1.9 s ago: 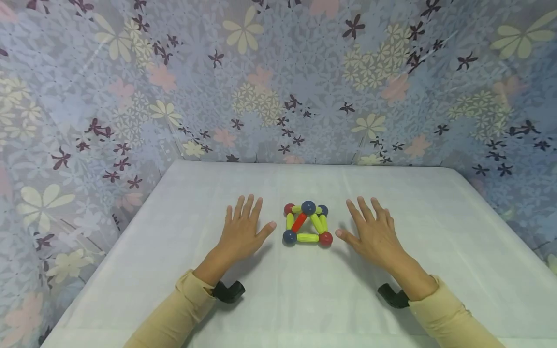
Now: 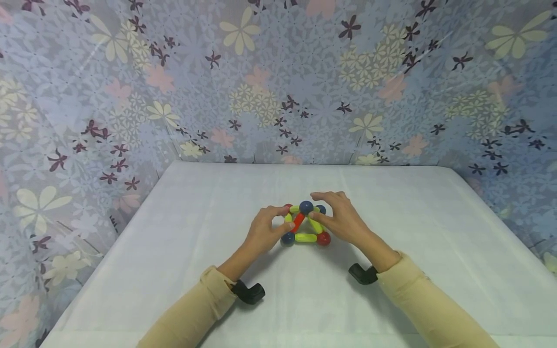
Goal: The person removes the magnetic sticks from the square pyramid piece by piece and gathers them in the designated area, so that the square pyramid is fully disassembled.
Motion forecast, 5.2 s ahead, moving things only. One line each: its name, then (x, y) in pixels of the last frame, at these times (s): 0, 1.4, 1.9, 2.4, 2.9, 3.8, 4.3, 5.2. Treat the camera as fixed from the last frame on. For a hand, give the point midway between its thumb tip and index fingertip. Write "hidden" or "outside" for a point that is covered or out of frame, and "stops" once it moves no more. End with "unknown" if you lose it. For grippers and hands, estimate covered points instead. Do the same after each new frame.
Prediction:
yellow-green magnetic stick: (295, 209) (294, 212) (293, 215) (293, 213) (294, 213) (294, 213) (294, 214) (293, 222)
left hand: (298, 216) (305, 223) (305, 226) (303, 226) (297, 228) (292, 211) (303, 212) (300, 222)

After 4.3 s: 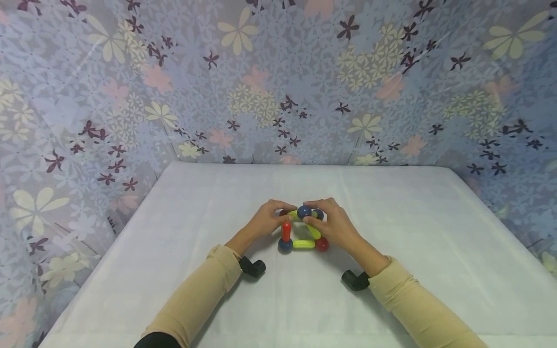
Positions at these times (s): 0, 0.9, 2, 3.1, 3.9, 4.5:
blue magnetic ball: (304, 212) (303, 212) (305, 212) (309, 202) (309, 202) (307, 208)
yellow-green magnetic stick: (292, 215) (292, 222) (282, 222) (290, 237) (289, 239) (288, 246)
left hand: (301, 213) (299, 222) (289, 221) (297, 239) (304, 210) (306, 217)

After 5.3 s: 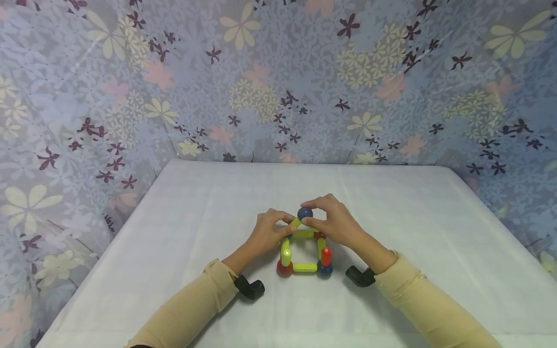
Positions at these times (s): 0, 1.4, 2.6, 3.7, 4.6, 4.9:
magnetic stick-and-ball structure: (305, 248) (303, 249) (270, 240) (268, 243) (268, 243) (273, 245)
blue magnetic ball: (305, 215) (346, 216) (323, 232) (320, 232) (322, 233) (328, 235)
yellow-green magnetic stick: (295, 224) (282, 221) (253, 213) (251, 211) (252, 211) (257, 211)
yellow-green magnetic stick: (285, 256) (284, 256) (244, 246) (241, 242) (241, 242) (246, 243)
left hand: (303, 224) (289, 222) (268, 191) (309, 224) (309, 229) (315, 233)
right hand: (308, 214) (351, 214) (329, 231) (327, 230) (327, 232) (334, 235)

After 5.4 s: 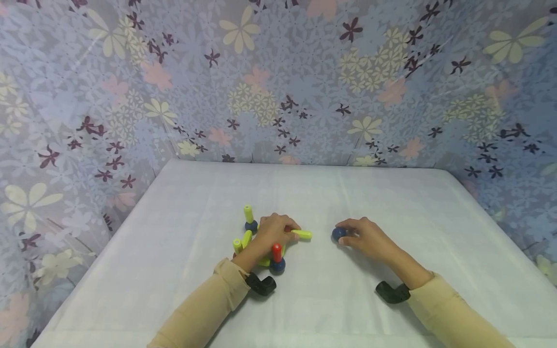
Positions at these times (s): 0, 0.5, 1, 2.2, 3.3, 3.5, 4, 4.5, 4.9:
magnetic stick-and-ball structure: (265, 246) (264, 247) (264, 247) (264, 245) (309, 257) (315, 259) stops
blue magnetic ball: (339, 234) (324, 201) (325, 196) stops
yellow-green magnetic stick: (249, 215) (249, 213) (248, 214) (249, 214) (291, 225) (295, 226) (279, 232) stops
yellow-green magnetic stick: (238, 246) (237, 246) (237, 246) (238, 248) (289, 263) (295, 264) stops
left hand: (306, 233) (306, 232) (306, 232) (259, 210) (300, 224) (305, 225) (287, 232) stops
right hand: (343, 232) (329, 198) (331, 193) (284, 225) (318, 240) (323, 241) (323, 241) (305, 236) (303, 238)

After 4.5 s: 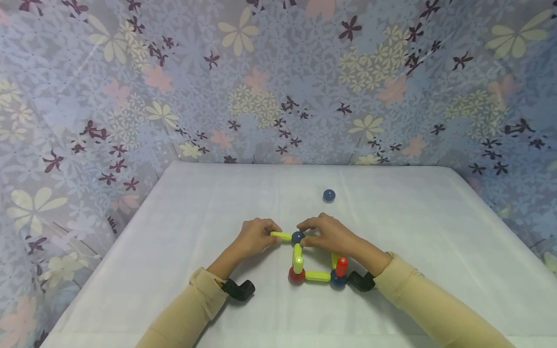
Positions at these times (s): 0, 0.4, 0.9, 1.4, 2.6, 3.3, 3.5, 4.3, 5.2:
magnetic stick-and-ball structure: (317, 259) (316, 259) (316, 260) (316, 260) (317, 260) (317, 260) (316, 260) (306, 256) (307, 256)
yellow-green magnetic stick: (281, 236) (281, 235) (274, 231) (275, 203) (277, 192) stops
yellow-green magnetic stick: (298, 264) (297, 264) (296, 265) (296, 265) (297, 266) (297, 265) (295, 262) (284, 226) (287, 224)
left hand: (288, 236) (288, 236) (282, 232) (281, 203) (286, 207) (309, 268) (306, 265) (294, 228) (298, 224)
right hand: (307, 236) (305, 238) (304, 238) (305, 238) (305, 238) (304, 238) (306, 237) (331, 244) (313, 237)

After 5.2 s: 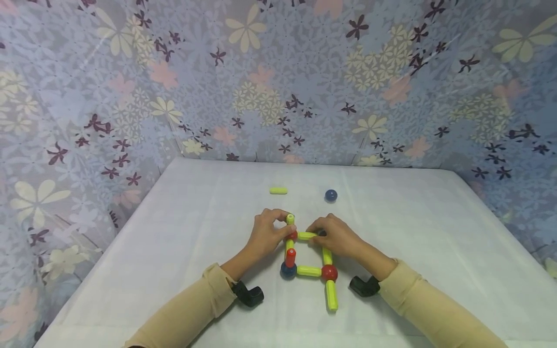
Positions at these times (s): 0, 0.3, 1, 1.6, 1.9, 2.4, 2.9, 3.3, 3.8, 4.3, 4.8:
magnetic stick-and-ball structure: (309, 255) (321, 256) (322, 257) (320, 258) (322, 258) (321, 258) (322, 259) (322, 258) (323, 258) (315, 259) (302, 257)
yellow-green magnetic stick: (290, 222) (286, 230) (285, 233) (283, 234) (272, 223) (277, 198) stops
left hand: (300, 223) (295, 228) (294, 233) (292, 234) (282, 224) (285, 198) (285, 195) (291, 227) (315, 262) (298, 244) (295, 224)
right hand: (315, 237) (324, 239) (310, 234) (308, 235) (309, 235) (309, 236) (309, 236) (309, 237) (310, 237) (320, 236) (332, 243)

